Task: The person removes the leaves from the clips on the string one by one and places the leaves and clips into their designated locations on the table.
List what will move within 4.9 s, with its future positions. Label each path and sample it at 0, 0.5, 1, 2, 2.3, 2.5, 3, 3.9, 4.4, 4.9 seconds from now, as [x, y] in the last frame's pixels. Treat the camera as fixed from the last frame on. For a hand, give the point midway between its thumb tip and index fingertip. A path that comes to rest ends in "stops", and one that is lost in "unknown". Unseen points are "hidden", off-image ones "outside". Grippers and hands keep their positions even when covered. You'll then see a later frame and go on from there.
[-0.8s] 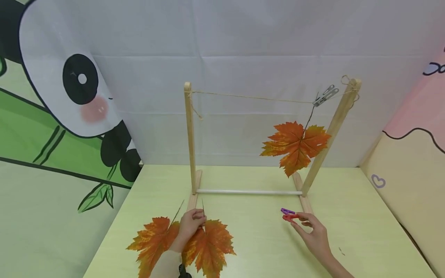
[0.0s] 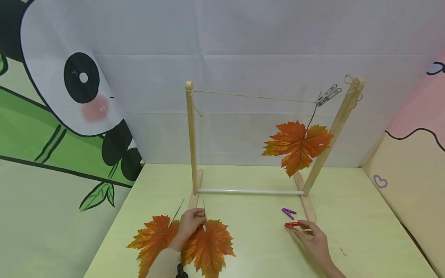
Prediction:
left hand: [200, 213] [198, 212] [198, 211] [198, 210] [198, 210] [199, 210] [199, 208] [216, 193] [230, 181] [247, 173]
right hand: [289, 226] [293, 226] [297, 225] [297, 229] [297, 230] [296, 230] [296, 230] [300, 214] [300, 196] [299, 178]

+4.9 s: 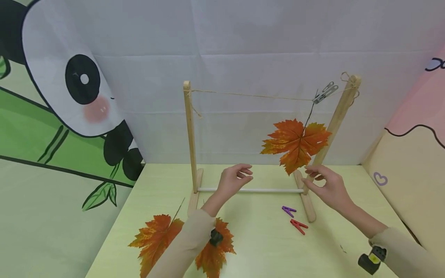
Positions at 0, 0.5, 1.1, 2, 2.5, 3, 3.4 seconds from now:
left hand: [246, 172] [259, 160] [279, 150] [299, 129] [305, 121] [305, 119] [304, 123]
right hand: [298, 176] [301, 154] [305, 127] [317, 104] [320, 96] [323, 93] [327, 89]

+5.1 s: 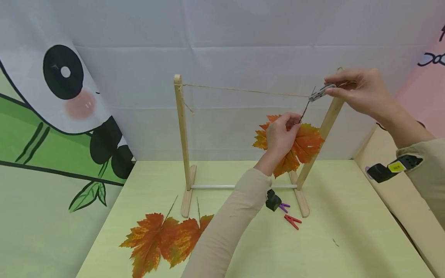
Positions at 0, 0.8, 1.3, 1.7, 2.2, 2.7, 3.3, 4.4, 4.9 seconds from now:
gray clothespin: [322, 92] [313, 87] [308, 98] [309, 111] [305, 120] [301, 136] [299, 155] [292, 185] [291, 197]
orange maple leaf: [290, 144] [281, 151] [268, 155] [264, 160] [251, 165] [243, 174] [235, 189] [230, 207] [229, 217]
left hand: [294, 121] [283, 127] [270, 132] [261, 136] [247, 141] [237, 151] [229, 165] [220, 180] [217, 189]
right hand: [318, 87] [314, 83] [307, 98] [308, 111] [303, 121] [298, 137] [297, 157] [291, 185] [289, 198]

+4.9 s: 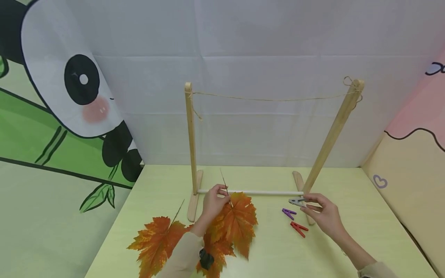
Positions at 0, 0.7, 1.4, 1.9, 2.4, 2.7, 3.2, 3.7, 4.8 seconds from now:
gray clothespin: [298, 202] [295, 217] [288, 223] [286, 227] [286, 230] [284, 231] [285, 231] [286, 232] [282, 237]
orange maple leaf: [235, 221] [235, 235] [232, 241] [233, 241] [233, 241] [233, 242] [231, 238] stops
left hand: [224, 192] [221, 205] [217, 215] [217, 217] [217, 216] [218, 216] [215, 214] [214, 213] [210, 218]
right hand: [296, 203] [293, 218] [286, 223] [284, 227] [283, 230] [281, 230] [283, 230] [283, 231] [278, 236]

